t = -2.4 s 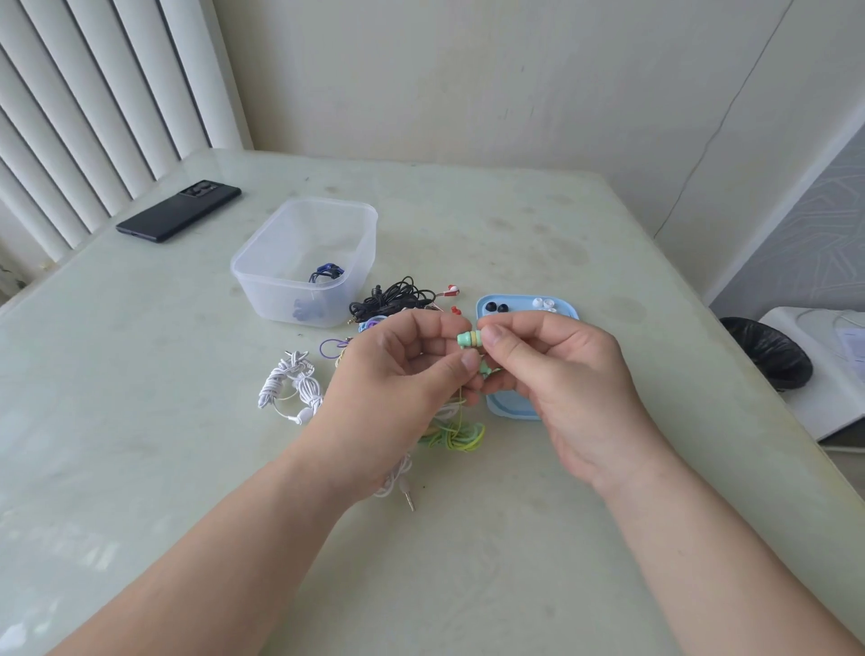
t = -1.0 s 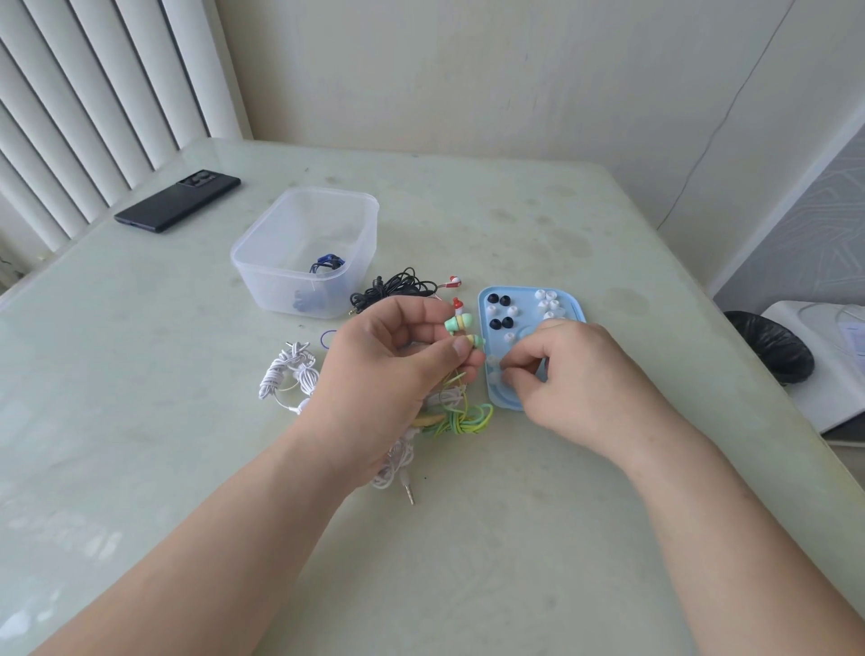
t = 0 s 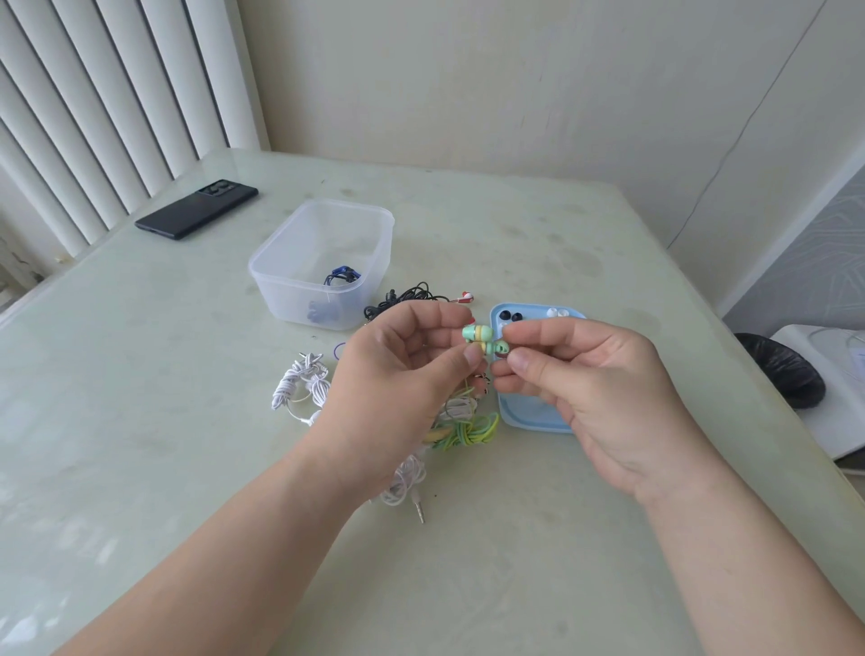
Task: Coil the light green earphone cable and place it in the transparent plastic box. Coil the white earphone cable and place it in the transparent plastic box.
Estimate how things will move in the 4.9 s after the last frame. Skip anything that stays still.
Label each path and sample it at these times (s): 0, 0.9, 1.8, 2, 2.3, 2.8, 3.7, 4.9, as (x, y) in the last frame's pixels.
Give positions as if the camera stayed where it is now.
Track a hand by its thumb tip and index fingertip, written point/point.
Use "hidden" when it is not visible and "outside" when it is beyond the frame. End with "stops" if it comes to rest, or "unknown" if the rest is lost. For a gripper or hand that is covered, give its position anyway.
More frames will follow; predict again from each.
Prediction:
light green earphones: (466, 425) (464, 423) (464, 418) (461, 414) (458, 414) (459, 413) (476, 358) (328, 277)
green ear tip: (501, 348) (499, 340) (482, 335) (485, 331) (480, 328) (478, 331) hidden hidden
left hand: (472, 357)/(468, 329) (474, 352)/(466, 323) (463, 345)/(452, 322) (462, 341)/(449, 318) (460, 340)/(449, 317) (459, 339)/(446, 316) (464, 343)/(479, 337) (318, 250)/(311, 251)
right hand: (513, 360)/(508, 337) (510, 353)/(502, 344) (498, 349)/(494, 335) (507, 344)/(501, 325) (500, 357)/(491, 327) (496, 356)/(490, 327) (487, 363)/(491, 352) (432, 274)/(417, 275)

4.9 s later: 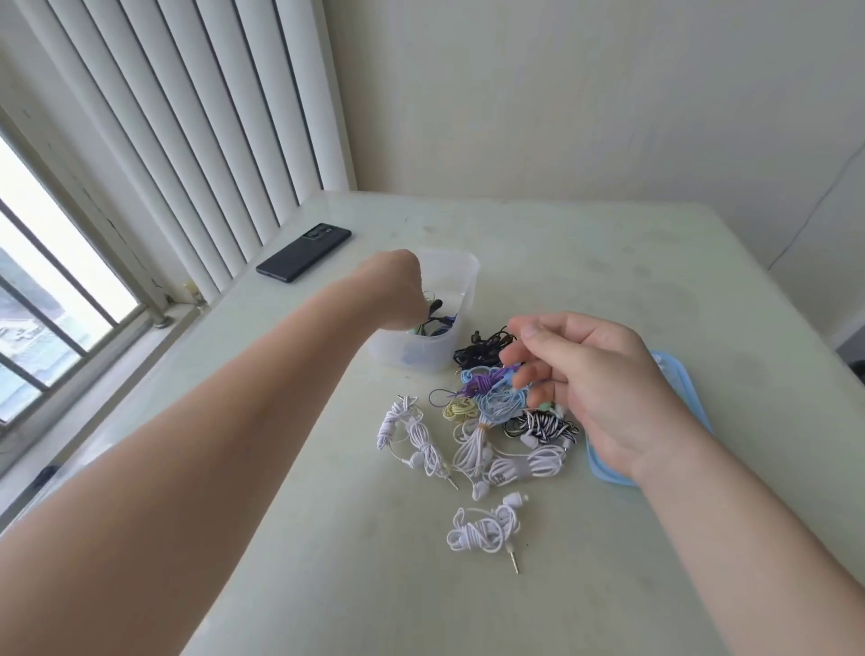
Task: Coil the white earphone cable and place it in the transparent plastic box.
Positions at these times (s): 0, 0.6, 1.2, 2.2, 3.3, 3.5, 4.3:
white earphones: (485, 529) (492, 524) (582, 422) (575, 447) (554, 465) (548, 469) (553, 458)
translucent ear tip: hidden hidden hidden hidden hidden (614, 426) (603, 404)
left hand: (411, 299)/(405, 301) (518, 583)/(493, 523) (592, 433)/(596, 399) (591, 399)/(589, 407) (572, 414)/(568, 422) (577, 416)/(575, 428) (580, 408)/(589, 413)
right hand: (524, 334)/(510, 334) (523, 429)/(518, 448) (613, 421)/(600, 387) (612, 403)/(607, 418) (628, 458)/(619, 454) (624, 434)/(618, 433) (621, 428)/(602, 412)

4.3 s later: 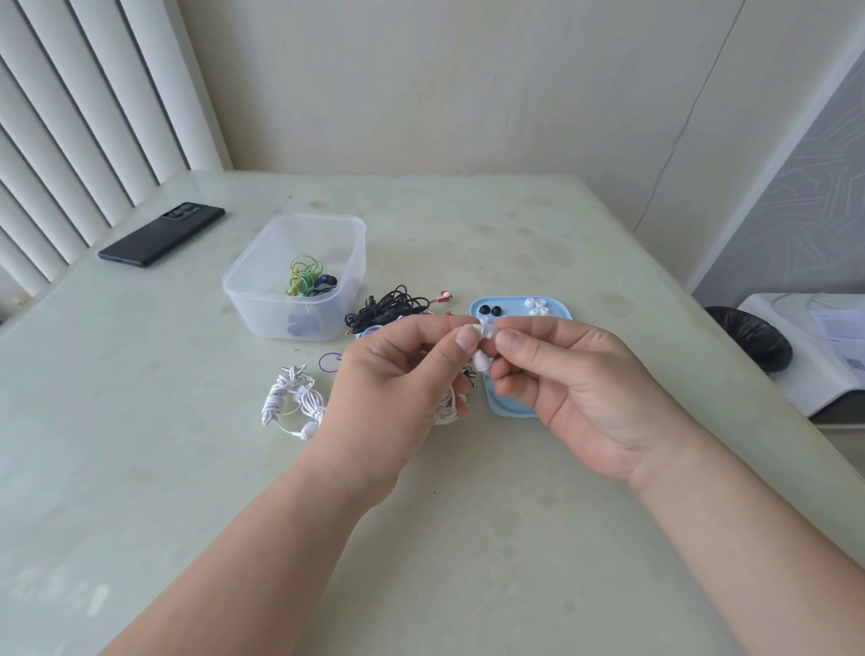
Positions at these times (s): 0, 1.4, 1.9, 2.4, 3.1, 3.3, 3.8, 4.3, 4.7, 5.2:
white earphones: (450, 396) (461, 399) (442, 395) (447, 392) (447, 396) (449, 398) (451, 398) (449, 396) (439, 377) (303, 246)
translucent ear tip: (491, 372) (491, 372) (491, 372) (491, 375) (484, 335) (484, 335) (480, 335) (471, 330) hidden hidden
left hand: (468, 337)/(478, 342) (473, 343)/(476, 363) (450, 334)/(457, 317) (465, 347)/(454, 328) (462, 346)/(463, 331) (468, 347)/(471, 336) (468, 344)/(470, 333) (462, 343)/(460, 333) (443, 319)/(449, 317) (286, 249)/(313, 225)
right hand: (507, 348)/(489, 338) (509, 338)/(490, 334) (536, 321)/(535, 321) (504, 377)/(495, 387) (501, 352)/(483, 334) (502, 345)/(484, 333) (496, 352)/(481, 338) (493, 345)/(480, 333) (479, 350)/(469, 330) (389, 258)/(375, 247)

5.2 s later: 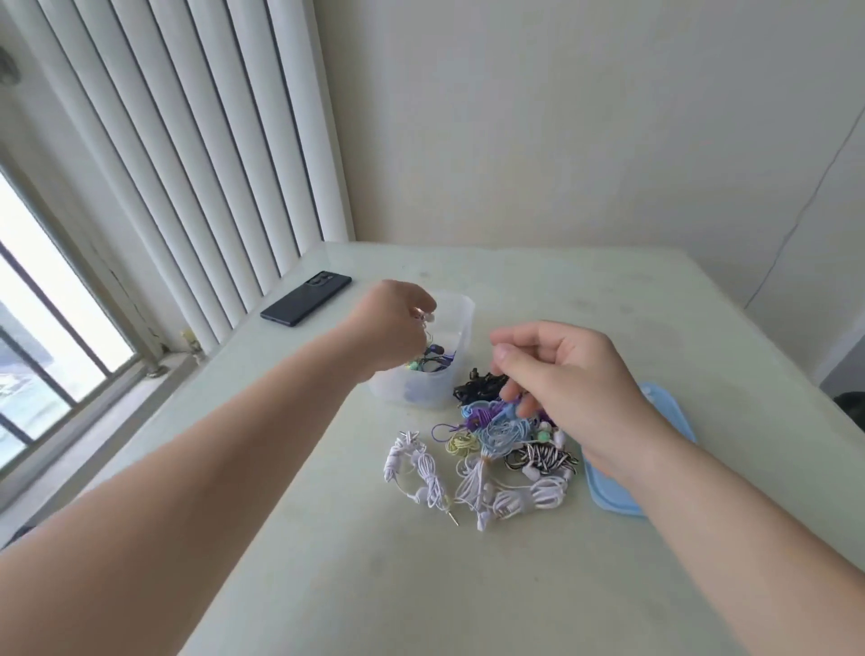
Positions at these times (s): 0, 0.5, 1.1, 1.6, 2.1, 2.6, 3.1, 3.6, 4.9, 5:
white earphones: (424, 326) (436, 363) stops
white earphones with tied cable: (503, 436) (503, 436) (505, 439) (493, 382) (556, 427) (545, 487) (540, 511) (535, 511) (543, 526) (545, 526)
left hand: (412, 329)/(434, 308) (427, 324)/(445, 313) (480, 456)/(486, 423) (487, 352)/(503, 366) (571, 423)/(587, 381) (545, 419)/(546, 429) (569, 434)/(575, 443) (563, 439)/(573, 436) (577, 425)/(585, 431) (581, 424)/(589, 431)
right hand: (505, 350)/(493, 340) (516, 364)/(507, 353) (559, 438)/(547, 437) (565, 435)/(557, 420) (591, 431)/(573, 385) (605, 441)/(576, 400) (587, 451)/(587, 411) (583, 443)/(587, 416) (597, 447)/(578, 452) (596, 443)/(584, 450)

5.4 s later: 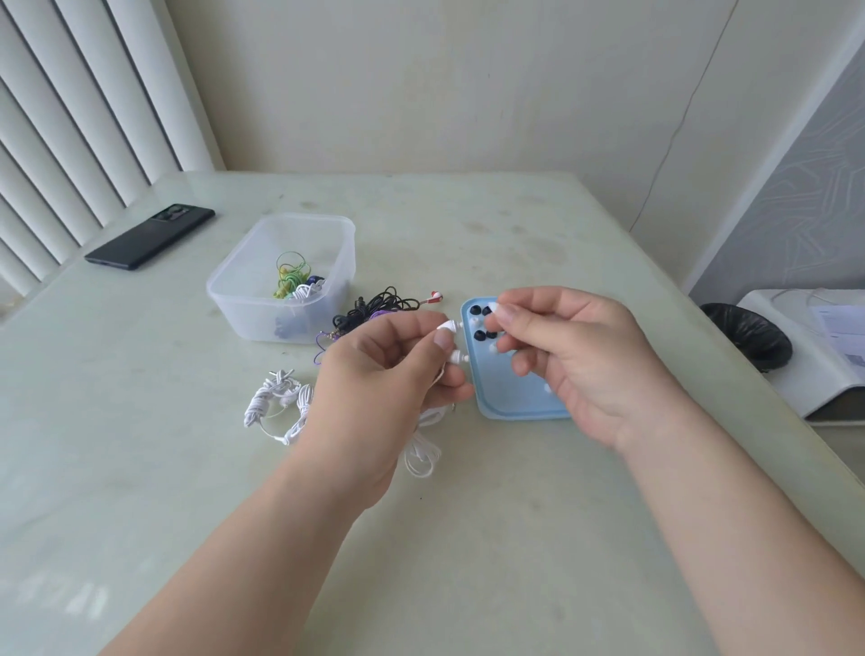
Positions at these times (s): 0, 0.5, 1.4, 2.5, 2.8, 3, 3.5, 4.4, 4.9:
white ear tip: (493, 308) (468, 318) (456, 320) (464, 339) (459, 341) (462, 336) (464, 336) (444, 330) (445, 318)
white ear tip: hidden hidden hidden hidden hidden hidden hidden (498, 314) (471, 321)
left hand: (443, 336)/(454, 336) (449, 334)/(460, 330) (438, 333)/(446, 330) (447, 346)/(459, 352) (447, 348)/(459, 355) (442, 345)/(457, 350) (444, 345)/(456, 347) (440, 346)/(441, 342) (443, 347)/(434, 324)
right hand: (497, 317)/(499, 308) (481, 324)/(459, 329) (475, 322)/(458, 330) (468, 346)/(461, 323) (471, 345)/(464, 341) (478, 335)/(462, 320) (488, 328)/(474, 321) (510, 313)/(504, 316) (480, 331)/(472, 322)

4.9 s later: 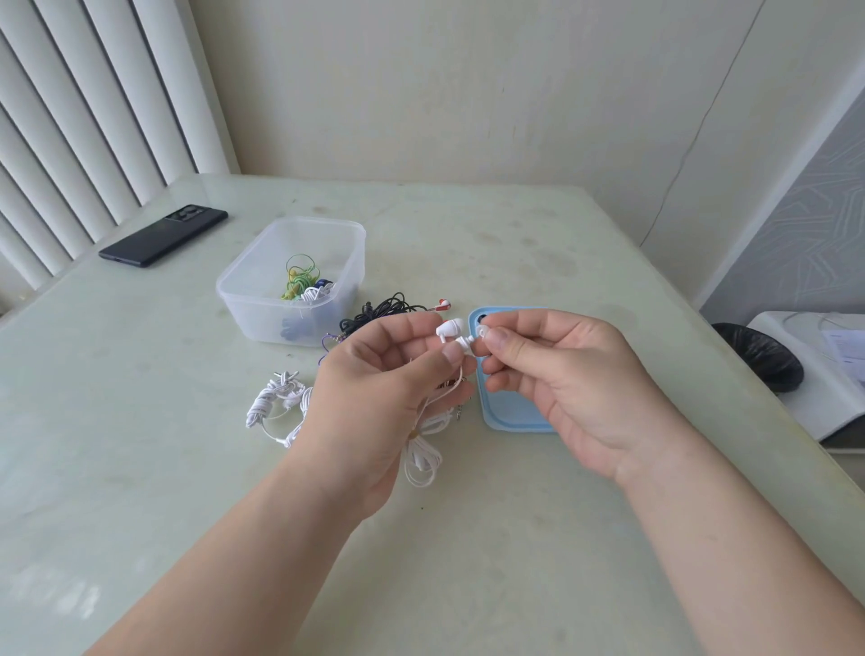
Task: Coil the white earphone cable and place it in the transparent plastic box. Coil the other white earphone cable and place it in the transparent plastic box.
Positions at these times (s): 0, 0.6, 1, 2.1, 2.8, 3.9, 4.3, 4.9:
white earphones with tied cable: (423, 445) (423, 445) (423, 444) (420, 430) (461, 346) (309, 286) (302, 289) (274, 276)
white ear tip: (481, 330) (475, 339) (471, 336) (459, 335) hidden hidden hidden hidden
left hand: (453, 355)/(444, 332) (459, 358)/(450, 334) (459, 351)/(449, 331) (447, 349)/(448, 328) (429, 315)/(428, 309) (272, 253)/(265, 251) (282, 253)/(263, 254) (407, 426)/(371, 427)
right hand: (490, 340)/(482, 331) (485, 347)/(476, 338) (483, 347)/(477, 338) (487, 332)/(506, 333) (481, 352)/(477, 342) (374, 293)/(366, 297) (414, 306)/(409, 313) (498, 355)/(488, 364)

